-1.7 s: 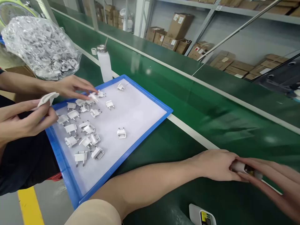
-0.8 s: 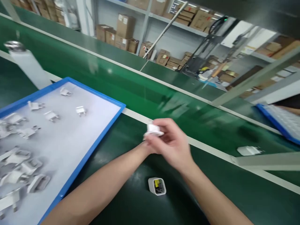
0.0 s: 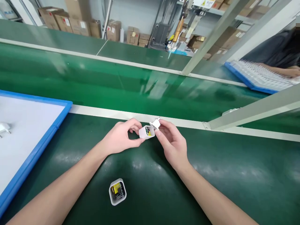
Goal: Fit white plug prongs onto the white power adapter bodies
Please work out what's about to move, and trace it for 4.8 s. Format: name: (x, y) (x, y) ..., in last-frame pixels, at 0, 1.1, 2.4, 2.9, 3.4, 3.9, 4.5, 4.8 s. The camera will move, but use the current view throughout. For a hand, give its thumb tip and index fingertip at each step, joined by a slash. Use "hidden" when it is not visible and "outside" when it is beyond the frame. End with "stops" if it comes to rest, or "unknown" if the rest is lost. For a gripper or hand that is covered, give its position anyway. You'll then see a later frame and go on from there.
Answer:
white power adapter body: (147, 132) (141, 140) (140, 140) (140, 140) (142, 140) (144, 139) (140, 133) (141, 133)
white plug prong cap: (156, 124) (147, 137) (145, 137) (145, 138) (149, 134) (148, 133) (151, 132) (151, 132)
left hand: (143, 140)/(143, 132) (150, 147)/(138, 140) (150, 147)/(136, 138) (150, 147)/(135, 139) (148, 147)/(135, 142) (147, 145)/(137, 142) (148, 139)/(144, 133) (147, 139)/(145, 134)
right hand: (156, 130)/(157, 122) (146, 139)/(146, 136) (146, 137)/(142, 137) (144, 139)/(142, 138) (156, 128)/(153, 130) (152, 133)/(151, 132) (150, 133)/(151, 131) (149, 135)/(150, 132)

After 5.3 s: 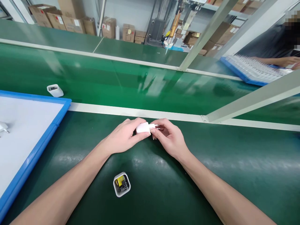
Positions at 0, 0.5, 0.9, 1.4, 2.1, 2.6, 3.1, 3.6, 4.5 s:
white power adapter body: (142, 128) (145, 138) (145, 137) (147, 139) (145, 139) (146, 141) (153, 157) (151, 150) (141, 143)
white plug prong cap: (152, 127) (153, 136) (155, 135) (154, 135) (149, 137) (151, 141) (160, 156) (151, 141) (144, 133)
left hand: (149, 133)/(146, 129) (155, 144)/(150, 137) (153, 144)/(150, 137) (154, 145)/(147, 136) (154, 145)/(147, 136) (154, 145)/(147, 136) (156, 148)/(148, 136) (157, 145)/(150, 127) (155, 137)/(146, 123)
right hand: (150, 128)/(151, 128) (147, 136)/(148, 137) (149, 134)/(152, 134) (150, 133)/(155, 134) (148, 139)/(151, 141) (147, 139)/(153, 144) (146, 137)/(153, 140) (149, 130)/(150, 132) (158, 118)/(156, 115)

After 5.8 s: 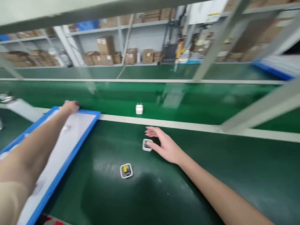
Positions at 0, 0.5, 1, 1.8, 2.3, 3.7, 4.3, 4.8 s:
white power adapter body: (148, 145) (148, 146) (148, 146) (148, 146) (148, 143) (156, 139) stops
white power adapter body: hidden hidden (110, 100) (136, 141) (149, 138) stops
white plug prong cap: (67, 128) (67, 128) (67, 128) (67, 128) (67, 126) (157, 136) stops
right hand: (148, 142)/(147, 128) (151, 139)/(149, 129) (151, 136)/(151, 128) (150, 138)/(147, 133) (148, 137)/(146, 131) (158, 136)/(158, 138) stops

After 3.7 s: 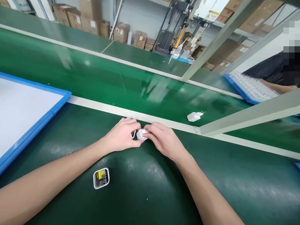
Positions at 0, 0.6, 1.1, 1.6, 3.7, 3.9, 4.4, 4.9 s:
white power adapter body: (141, 135) (140, 135) (140, 135) (140, 136) (188, 117) stops
white power adapter body: (134, 134) (134, 134) (134, 134) (134, 134) hidden (140, 129) (140, 137) (141, 139)
white plug prong cap: (145, 133) (139, 130) (140, 130) (141, 132) (192, 113) stops
white plug prong cap: hidden hidden hidden hidden (94, 132) (152, 128) (145, 134) (144, 136)
left hand: (143, 139)/(136, 136) (143, 139)/(136, 136) (143, 140)/(137, 136) (142, 140)/(136, 136) (147, 133)/(145, 128) (146, 135)/(145, 126) (148, 146)/(152, 118) (147, 146)/(152, 125)
right hand: (145, 133)/(144, 134) (145, 134)/(146, 134) (145, 133)/(145, 134) (143, 136)/(145, 137) (87, 133)/(97, 125) (148, 131)/(154, 127) (145, 136)/(146, 133) (145, 135)/(146, 134)

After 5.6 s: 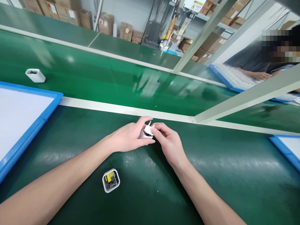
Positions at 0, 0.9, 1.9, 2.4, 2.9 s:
white power adapter body: (145, 134) (145, 138) (145, 141) (144, 132) (148, 126)
white plug prong cap: (149, 129) (149, 134) (149, 138) (146, 123) (150, 117)
left hand: (154, 141)/(151, 119) (153, 145)/(155, 124) (153, 148)/(156, 126) (152, 135)/(149, 116) (152, 125)/(147, 112)
right hand: (151, 127)/(150, 132) (149, 135)/(149, 133) (147, 139)/(151, 142) (162, 125)/(159, 122) (148, 131)/(150, 120)

